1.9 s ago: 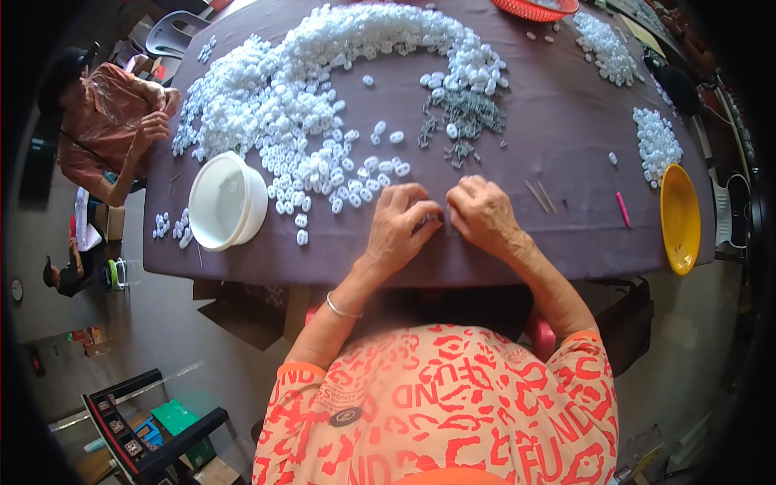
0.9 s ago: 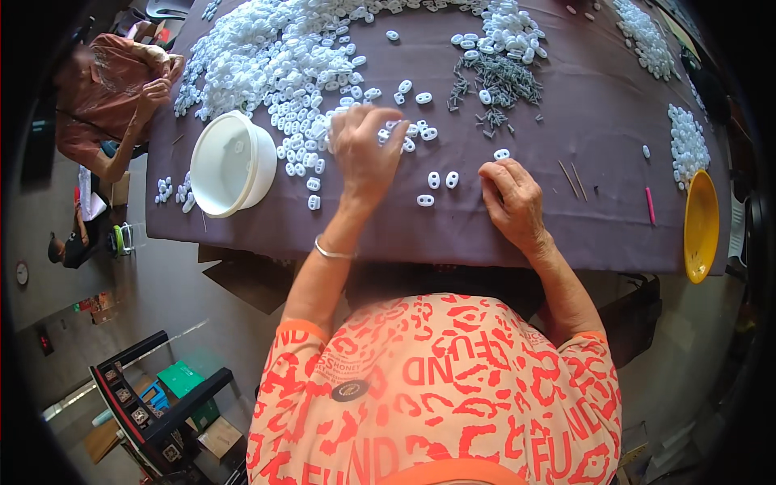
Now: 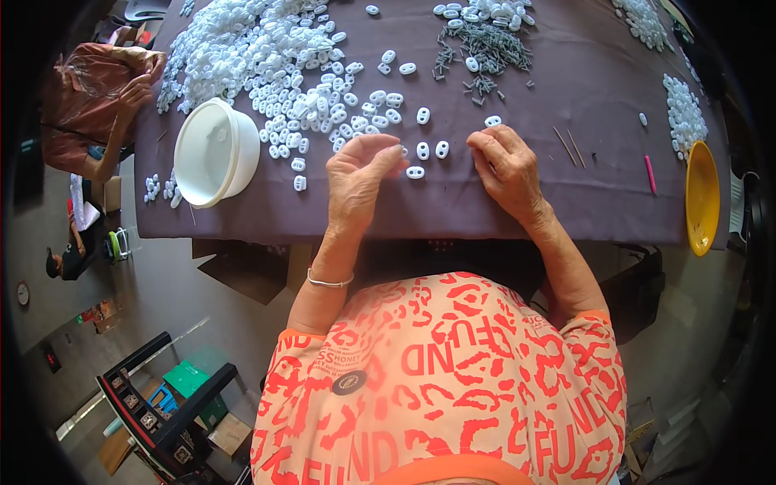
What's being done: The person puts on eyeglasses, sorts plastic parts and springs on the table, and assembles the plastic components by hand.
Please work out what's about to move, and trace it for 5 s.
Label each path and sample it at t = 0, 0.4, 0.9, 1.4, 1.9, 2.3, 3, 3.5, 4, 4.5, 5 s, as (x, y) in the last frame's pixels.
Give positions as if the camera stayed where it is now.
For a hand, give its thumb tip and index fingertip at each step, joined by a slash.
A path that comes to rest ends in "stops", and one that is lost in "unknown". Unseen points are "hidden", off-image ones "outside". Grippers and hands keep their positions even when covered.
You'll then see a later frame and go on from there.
small white plastic plunger: (403, 152) (406, 166) (424, 174) (423, 173) (420, 171) (415, 159) (424, 169) (417, 155) (421, 160) stops
left hand: (396, 149)/(396, 143) (399, 163)/(399, 157) (419, 176)/(419, 167) (419, 181)/(416, 168) (414, 186)/(414, 171) (406, 162)/(404, 153) (417, 168)/(417, 162) (400, 158)/(408, 155) (407, 159)/(416, 164) (415, 163)/(422, 164) (417, 167)/(421, 168)
right hand: (481, 148)/(476, 140) (479, 150)/(473, 141) (441, 167)/(432, 148) (437, 172)/(426, 151) (431, 175)/(417, 154) (433, 164)/(426, 140) (435, 168)/(437, 161) (421, 160)/(423, 158) (426, 165)/(428, 165) (429, 165)/(431, 162) (431, 160)/(433, 164)

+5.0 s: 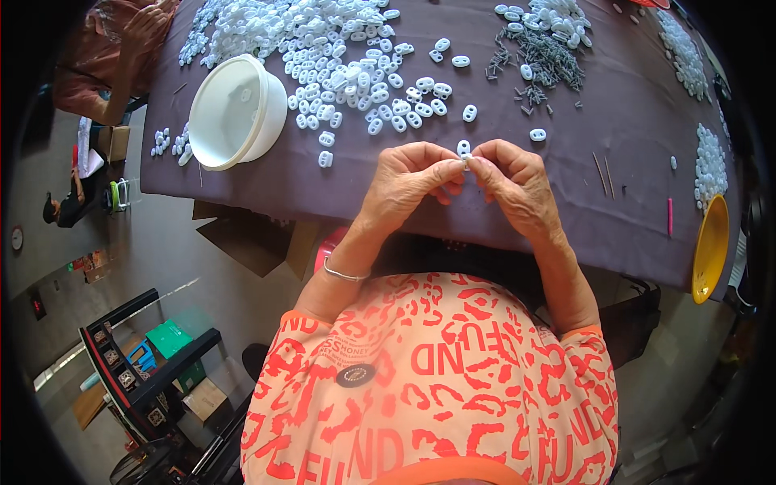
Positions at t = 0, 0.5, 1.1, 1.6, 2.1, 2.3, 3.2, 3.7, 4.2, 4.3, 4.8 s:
white oval two-hole plastic shell: (461, 171) (461, 171) (454, 167) (461, 182) (469, 187) (471, 185) (450, 162) (453, 171) (457, 174) stops
small white plastic plunger: (466, 158) (466, 157) (486, 158) (479, 171) (478, 168) (478, 174) (483, 160) (466, 165) (463, 165) stops
small metal spring: hidden hidden hidden hidden hidden hidden (471, 158) (459, 166) (458, 168) (458, 168) hidden
left hand: (456, 164)/(458, 166) (450, 158)/(454, 161) (452, 169)/(446, 164) (462, 188)/(456, 180) (470, 193)/(467, 188) (467, 191)/(464, 184) (444, 161)/(449, 151) (444, 164)/(450, 158) (449, 169)/(453, 162) stops
right hand: (472, 161)/(471, 164) (470, 158)/(466, 165) (492, 156)/(489, 160) (486, 171)/(479, 169) (488, 169)/(481, 167) (488, 172)/(482, 172) (488, 156)/(483, 160) (470, 162)/(471, 168) (467, 164)/(471, 167) (468, 164)/(472, 166) (464, 168)/(469, 174)

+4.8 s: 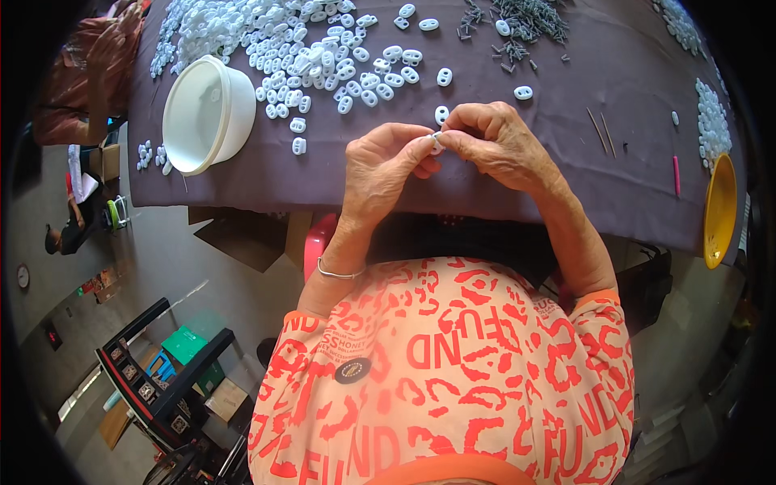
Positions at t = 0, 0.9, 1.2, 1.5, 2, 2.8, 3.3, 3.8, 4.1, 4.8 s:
white oval two-hole plastic shell: (435, 144) (436, 133) (433, 133) (436, 134) (438, 137) (433, 141) (437, 148) (433, 138) (429, 138) (310, 137)
left hand: (430, 139)/(432, 134) (421, 130)/(428, 127) (423, 130)/(432, 137) (427, 132)/(437, 137) (426, 133)/(439, 141) (429, 142)/(438, 144) (433, 147)/(439, 148) (417, 129)/(431, 143) (415, 131)/(427, 140) (308, 142)/(300, 145)
right hand: (443, 136)/(451, 142) (443, 143)/(443, 117) (443, 146)/(438, 120) (444, 145)/(440, 119) (444, 147)/(449, 134) (439, 153)/(440, 140) (441, 160)/(440, 149) (458, 135)/(455, 95) (447, 154)/(435, 123) (471, 131)/(462, 112)

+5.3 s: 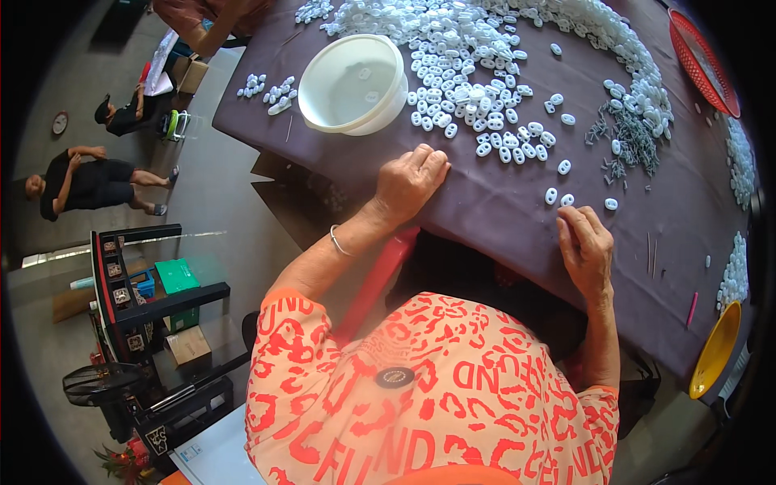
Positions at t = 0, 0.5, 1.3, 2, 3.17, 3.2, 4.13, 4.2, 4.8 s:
bunch of white oval plastic shells: (515, 142) (515, 142) (515, 142) (483, 110) (546, 161) (546, 161) (548, 180) (553, 186) (560, 190)
left hand: (441, 165)/(437, 163) (374, 99)/(366, 96) (486, 128)/(449, 81) (501, 93)/(497, 73) (544, 227)/(569, 185) (545, 232)/(572, 191) (529, 229)/(547, 182) (536, 235)/(555, 191) (535, 199)/(536, 178)
right hand: (565, 220)/(564, 210) (562, 225)/(562, 216) (566, 228)/(566, 219) (577, 227)/(578, 218) (623, 209)/(626, 201) (625, 208)/(628, 200) (592, 186)/(591, 175) (614, 174)/(615, 163) (528, 132)/(526, 123)

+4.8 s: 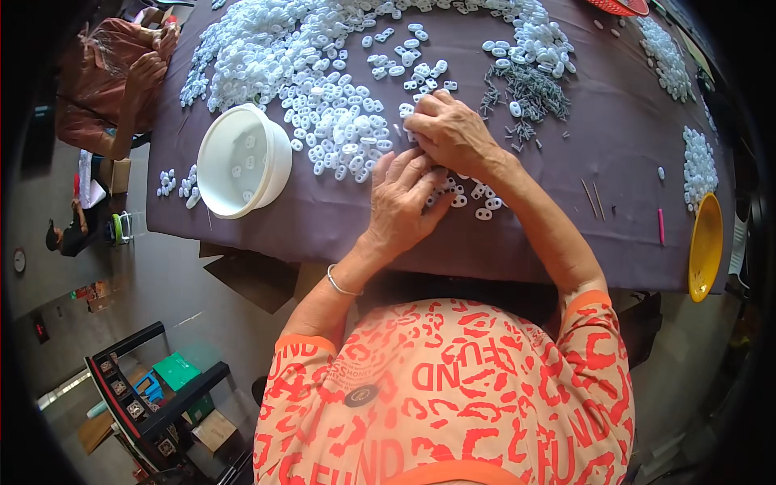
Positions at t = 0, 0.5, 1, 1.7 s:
white oval plastic piece: (515, 109) (515, 109) (514, 103) (511, 135)
left hand: (448, 195)/(441, 175) (426, 182)/(421, 175) (430, 184)/(422, 173) (425, 177)/(415, 165)
right hand: (420, 132)/(414, 124) (535, 121)/(533, 112) (515, 107)/(519, 96) (512, 135)/(513, 124)

